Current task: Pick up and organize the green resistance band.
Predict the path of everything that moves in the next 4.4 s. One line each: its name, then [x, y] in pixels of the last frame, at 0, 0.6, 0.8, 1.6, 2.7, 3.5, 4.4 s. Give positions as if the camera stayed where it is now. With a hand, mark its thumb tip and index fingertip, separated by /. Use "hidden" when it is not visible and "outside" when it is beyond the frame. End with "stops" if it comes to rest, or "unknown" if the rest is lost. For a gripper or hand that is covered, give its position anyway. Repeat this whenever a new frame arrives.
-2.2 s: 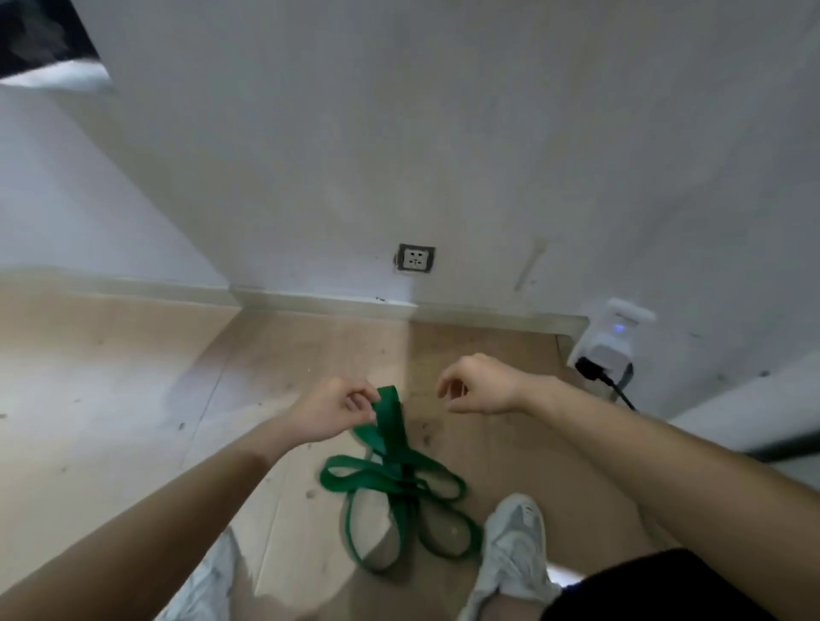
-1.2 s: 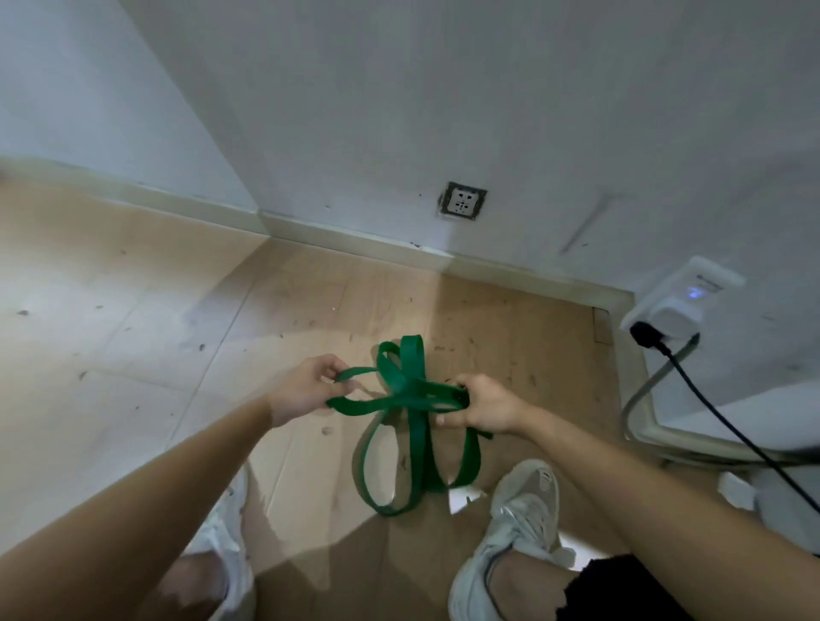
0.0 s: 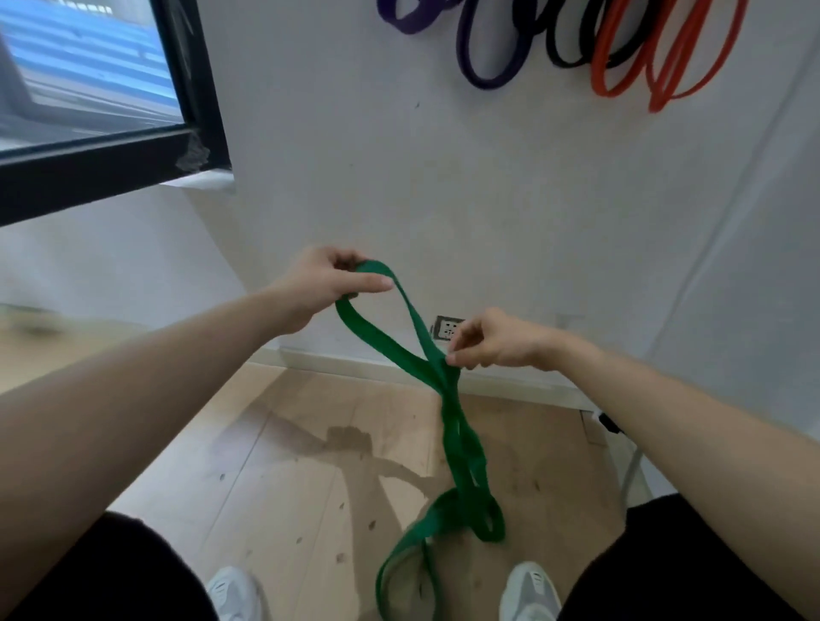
green resistance band: [452, 416] [426, 406] [427, 399] [400, 423] [403, 399] [378, 341] [396, 352]
left hand: [394, 284]/[385, 278] [434, 241]/[425, 226] [415, 221]/[407, 215] [347, 326]/[337, 315] [392, 308]/[387, 285] [390, 242]/[370, 238] [369, 251]/[357, 252]
right hand: [448, 362]/[450, 361] [409, 334]/[403, 311] [407, 309]/[403, 300] [447, 339]/[443, 333] [439, 258]/[427, 247] [366, 332]/[370, 311] [397, 312]/[383, 331]

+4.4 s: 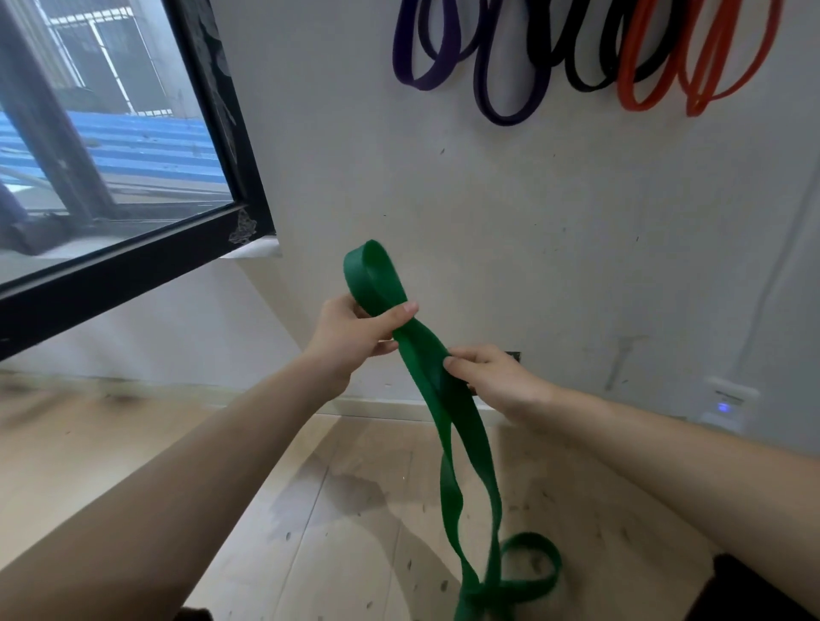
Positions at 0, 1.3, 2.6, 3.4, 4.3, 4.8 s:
green resistance band: [451, 407] [494, 456] [508, 412] [492, 401] [487, 407] [468, 421]
left hand: [412, 304]/[400, 305] [466, 381]/[459, 356] [447, 357]/[443, 337] [461, 281]/[458, 277] [487, 346]/[475, 327] [481, 306]/[467, 304]
right hand: [446, 360]/[433, 380] [486, 383]/[475, 347] [503, 298]/[493, 275] [485, 391]/[493, 378] [488, 329]/[487, 284] [475, 393]/[473, 383]

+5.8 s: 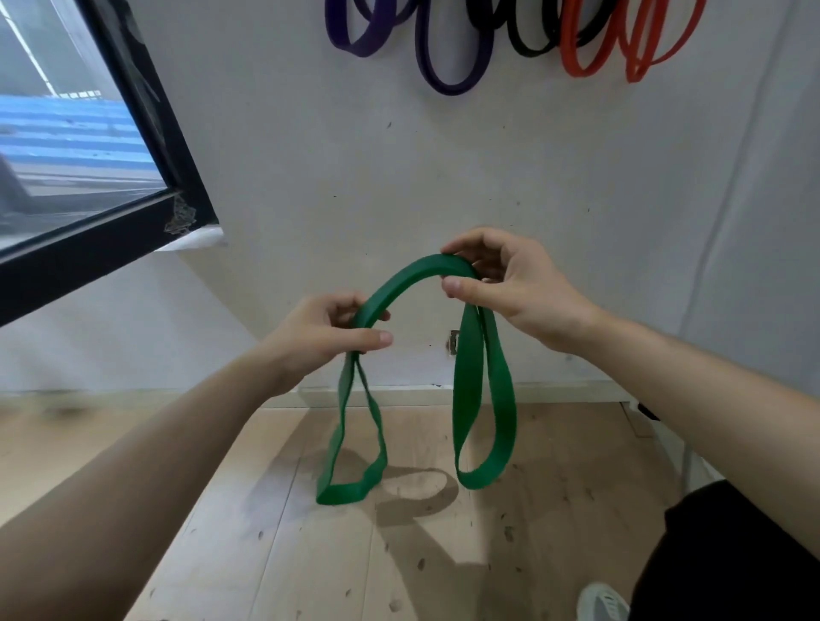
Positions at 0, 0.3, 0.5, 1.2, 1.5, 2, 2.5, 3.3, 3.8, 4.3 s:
green resistance band: [423, 346] [439, 412] [437, 414] [401, 378] [401, 379] [394, 364] [402, 345] [395, 371] [392, 337] [415, 400]
left hand: [394, 340]/[387, 324] [436, 316]/[427, 309] [438, 312]/[432, 304] [389, 261]/[384, 260] [374, 257]/[374, 259] [341, 262]/[338, 270] [378, 334]/[373, 325] [396, 301]/[384, 292] [374, 344]/[366, 321] [421, 333]/[415, 306]
right hand: [446, 285]/[444, 257] [432, 333]/[420, 280] [441, 370]/[430, 341] [416, 359]/[404, 336] [408, 358]/[393, 314] [424, 351]/[416, 325] [445, 285]/[439, 256] [440, 387]/[436, 367] [459, 301]/[450, 267] [419, 361]/[407, 309]

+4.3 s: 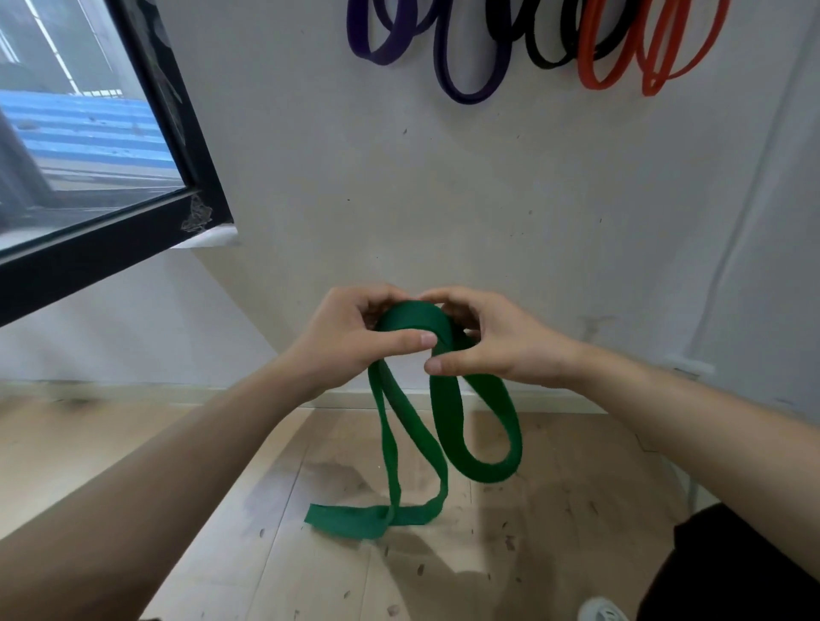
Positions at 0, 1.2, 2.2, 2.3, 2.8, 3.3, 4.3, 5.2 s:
green resistance band: [423, 403] [377, 413] [368, 381] [364, 381] [372, 405] [400, 430] [458, 334] [457, 393]
left hand: [431, 337]/[426, 310] [389, 313]/[380, 271] [357, 328]/[355, 305] [351, 320]/[349, 303] [357, 314]/[354, 295] [412, 336]/[408, 307] [430, 397]/[425, 376] [459, 291]/[455, 270]
right hand: [428, 365]/[417, 313] [471, 379]/[465, 360] [490, 293]/[479, 303] [498, 293]/[485, 303] [514, 329]/[492, 302] [406, 367]/[404, 338] [576, 212]/[576, 211] [470, 387]/[450, 347]

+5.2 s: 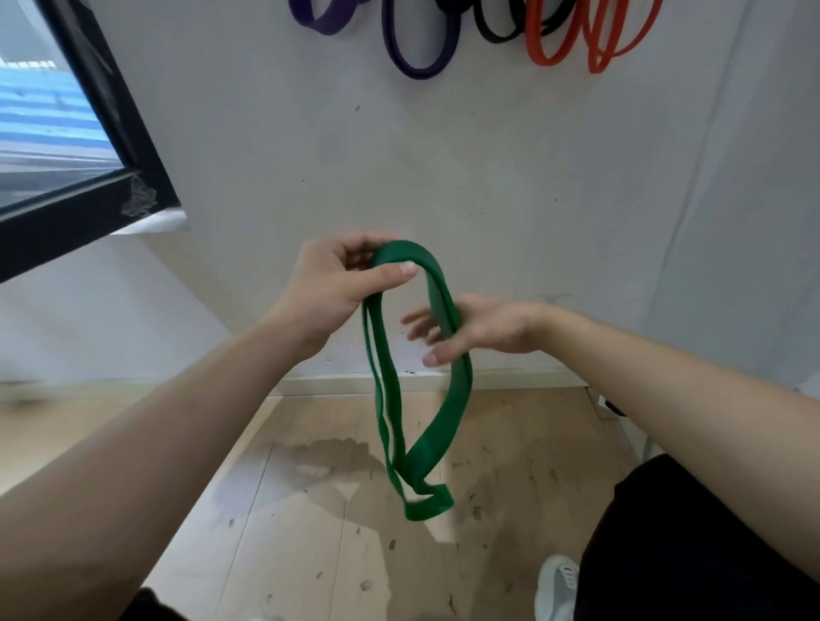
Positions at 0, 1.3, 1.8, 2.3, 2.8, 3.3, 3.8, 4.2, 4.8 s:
green resistance band: [413, 371] [416, 387] [396, 383] [429, 377] [424, 356] [434, 377] [413, 348] [396, 380] [414, 375]
left hand: [409, 270]/[406, 249] [428, 292]/[416, 264] [415, 311]/[396, 275] [453, 359]/[444, 331] [451, 356]/[433, 334] [462, 353]/[455, 335] [441, 338]/[436, 308] [426, 332]/[424, 313] [421, 365]/[425, 335]
right hand: [426, 365]/[408, 327] [427, 303]/[420, 273] [418, 291]/[400, 270] [460, 251]/[441, 233] [469, 232]/[455, 211] [462, 230]/[448, 211] [527, 239]/[507, 220] [479, 309]/[457, 249] [429, 335]/[436, 319]

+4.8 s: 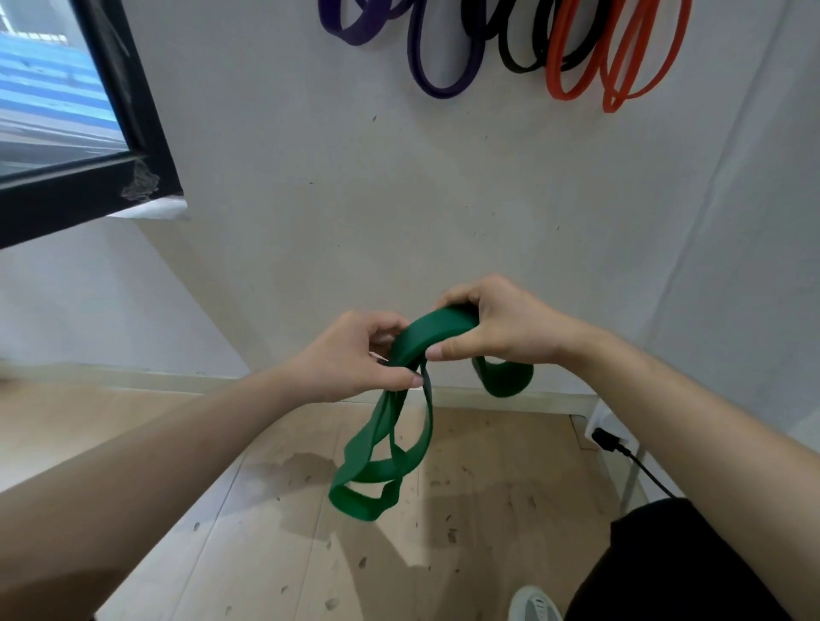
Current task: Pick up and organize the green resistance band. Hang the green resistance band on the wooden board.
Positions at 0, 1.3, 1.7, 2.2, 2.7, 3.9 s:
green resistance band: [407, 391] [433, 337] [411, 354] [386, 363] [402, 330] outside
left hand: [415, 382]/[422, 351] [439, 345]/[434, 317] [431, 327]/[433, 300] [410, 336]/[401, 297] [391, 313]/[380, 278] outside
right hand: [426, 351]/[435, 336] [494, 244]/[483, 246] [480, 378]/[467, 362] [410, 334]/[405, 317] [446, 259]/[452, 241] outside

